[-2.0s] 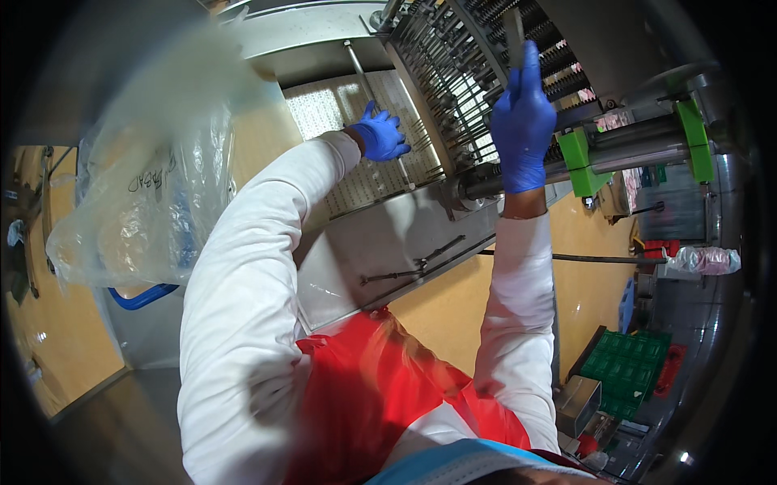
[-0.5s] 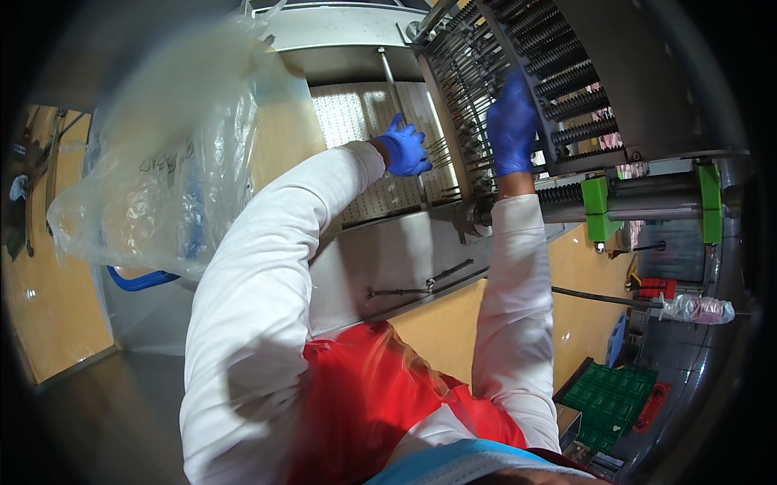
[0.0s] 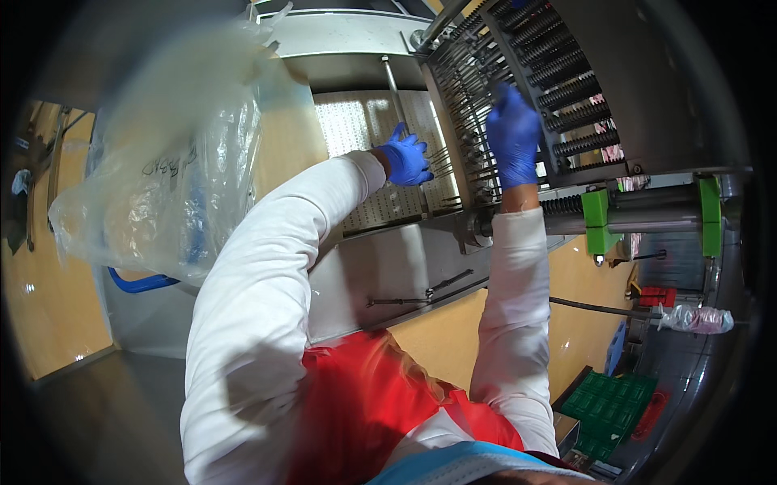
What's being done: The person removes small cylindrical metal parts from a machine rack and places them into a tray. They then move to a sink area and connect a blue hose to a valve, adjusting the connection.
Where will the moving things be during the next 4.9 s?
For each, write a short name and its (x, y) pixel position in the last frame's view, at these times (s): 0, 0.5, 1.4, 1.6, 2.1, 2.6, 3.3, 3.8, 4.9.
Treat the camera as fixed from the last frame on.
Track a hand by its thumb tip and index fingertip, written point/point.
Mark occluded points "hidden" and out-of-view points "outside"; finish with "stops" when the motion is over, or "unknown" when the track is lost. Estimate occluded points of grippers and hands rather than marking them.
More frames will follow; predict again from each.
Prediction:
flat metal wrench: (499, 87) (512, 84) (481, 56) (486, 58) (474, 71) (476, 55) (479, 74) (474, 72) (479, 62)
left hand: (428, 178)/(419, 170) (460, 151)/(453, 151) (468, 58)/(468, 54) (472, 66)/(470, 61) (462, 66)/(460, 61) (465, 59)/(461, 54) (466, 70)/(462, 64) (462, 72)/(457, 63) (472, 70)/(468, 61)
right hand: (499, 102)/(501, 78) (504, 114)/(512, 102) (440, 249)/(446, 238) stops

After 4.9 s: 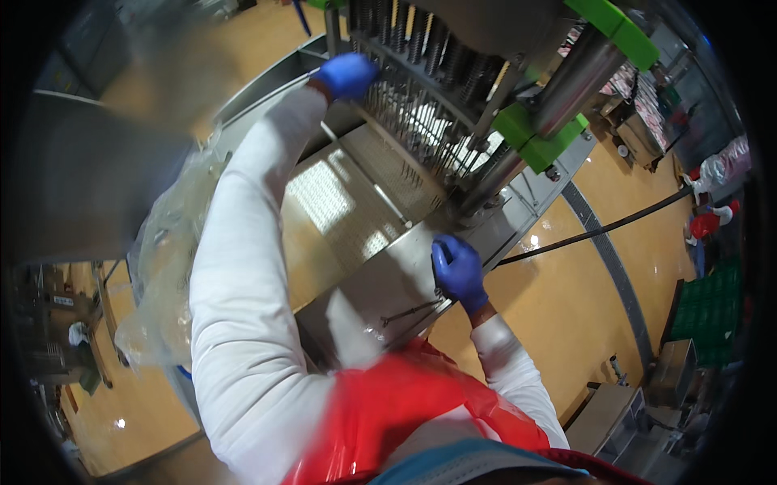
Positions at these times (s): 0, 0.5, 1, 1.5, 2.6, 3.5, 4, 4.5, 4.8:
left hand: (380, 81)/(374, 76) (374, 82)/(365, 77) (368, 89)/(361, 87) (369, 77)/(362, 75) (372, 74)/(367, 74) (375, 69)/(365, 64) (369, 73)/(364, 70) (377, 87)/(370, 82) (376, 79)/(368, 75)

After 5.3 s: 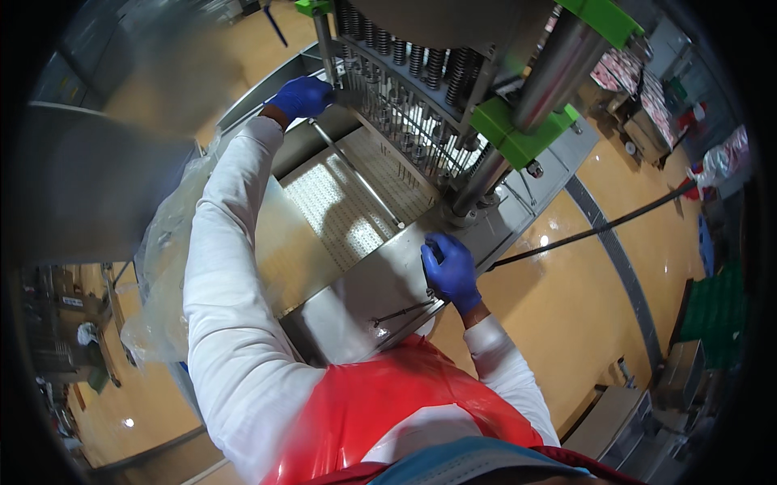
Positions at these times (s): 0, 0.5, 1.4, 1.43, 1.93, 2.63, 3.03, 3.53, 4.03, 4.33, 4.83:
flat metal wrench: (341, 95) (351, 52) (351, 59) (355, 55) (347, 55) (345, 77) (358, 154) (428, 194) (442, 174) hidden hidden
left hand: (335, 98)/(330, 95) (340, 60)/(340, 56) (347, 69)/(341, 68) (347, 73)/(342, 72) (335, 59)/(333, 58) (335, 83)/(332, 83) (340, 160)/(332, 164) (422, 207)/(424, 194) (442, 185)/(435, 173) (451, 173)/(443, 158) (457, 162)/(446, 148)

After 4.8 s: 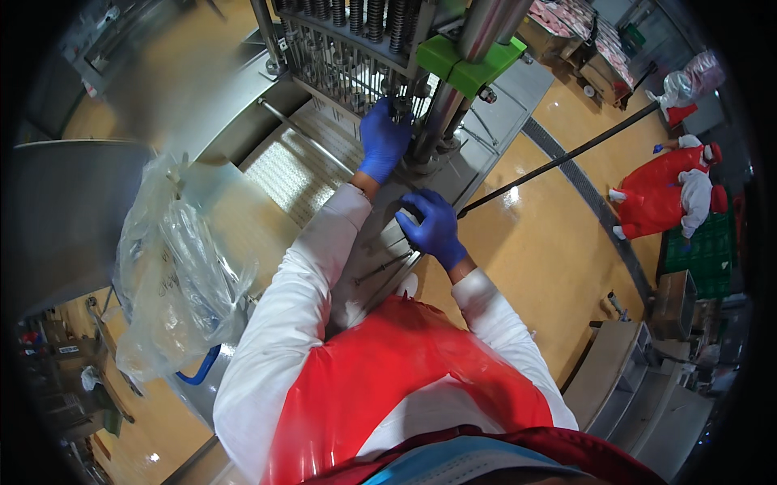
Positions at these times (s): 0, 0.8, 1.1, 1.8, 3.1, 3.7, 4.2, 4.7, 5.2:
cylindrical metal needle holders: (398, 109) (391, 104) (386, 104) (412, 146) (471, 268) (513, 244) (487, 276) (499, 179) (515, 266)
cylindrical metal needle holder: hidden hidden hidden hidden (277, 41) (520, 223) (487, 262) (505, 165) hidden
cylindrical metal needle holder: hidden hidden hidden hidden hidden hidden (322, 72) (498, 136) hidden
left hand: (410, 113)/(397, 101) (405, 114)/(382, 101) (401, 112)/(383, 99) (403, 139)/(414, 101) (309, 54)/(300, 51) (355, 108)/(341, 107) (327, 71)/(316, 73) (420, 131)/(423, 110) (338, 84)/(329, 85)
right hand: (401, 214)/(407, 199) (401, 216)/(406, 200) (398, 219)/(405, 202) (399, 171)/(415, 147) (452, 251)/(457, 243) (485, 227)/(494, 220) (468, 263)/(477, 258) (450, 184)/(471, 157) (489, 263)/(503, 253)

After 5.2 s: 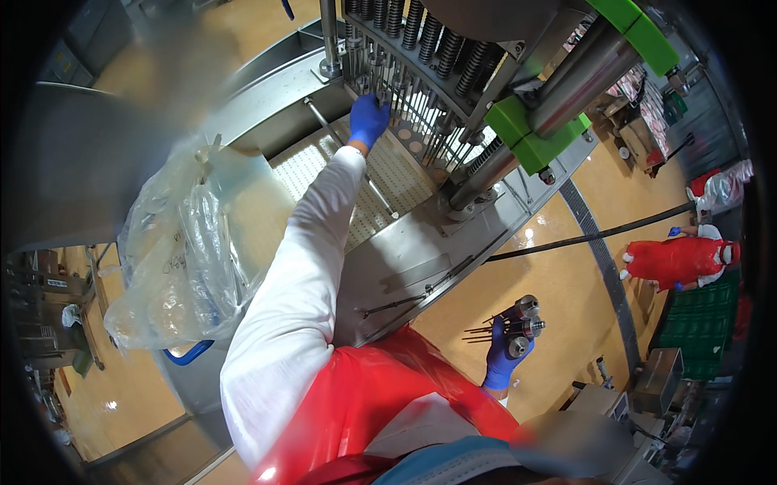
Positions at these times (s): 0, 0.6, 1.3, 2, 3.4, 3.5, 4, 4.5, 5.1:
cylindrical metal needle holders: (520, 327) (510, 306) (511, 314) (515, 310) (509, 300) (509, 293) (468, 286) (337, 435) (289, 385)
cylindrical metal needle holders: (379, 95) (280, 41) (354, 78) (352, 53) (275, 65) (281, 71) (321, 326) outside outside
left hand: (388, 103)/(379, 102) (306, 42)/(291, 45) (364, 89)/(355, 81) (366, 65)/(354, 55) (282, 52)/(282, 54) (281, 62)/(283, 63) (353, 332)/(325, 306) outside outside
right hand: (496, 319)/(511, 313) (484, 303)/(494, 292) (487, 311)/(497, 301) (490, 309)/(502, 297) (488, 301)/(500, 286) (488, 297)/(498, 281) (452, 305)/(448, 292) (341, 442)/(325, 439) (299, 389)/(295, 385)

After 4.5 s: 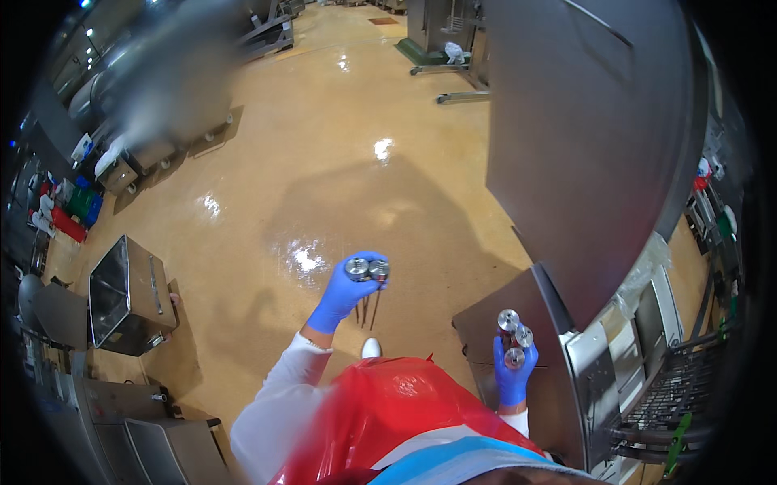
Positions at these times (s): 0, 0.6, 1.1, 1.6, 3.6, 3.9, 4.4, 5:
cylindrical metal needle holders: (515, 338) (461, 285) (428, 160) (470, 194) (561, 93) (567, 71) (581, 74) (587, 79)
cylindrical metal needle holders: (368, 269) (304, 211) (310, 139) (385, 71) (515, 55) (552, 52) (577, 72) (578, 68)
left hand: (381, 284)/(385, 262) (312, 220)/(310, 211) (314, 148)/(313, 143) (383, 80)/(386, 76) (515, 59)/(513, 60) (551, 56)/(552, 57) (577, 75)/(577, 75) (575, 66)/(574, 68)
right hand: (497, 339)/(510, 326) (456, 294)/(459, 292) (428, 168)/(428, 166) (463, 200)/(467, 202) (557, 94)/(557, 96) (564, 72)/(564, 73) (580, 74)/(580, 76) (589, 79)/(589, 81)

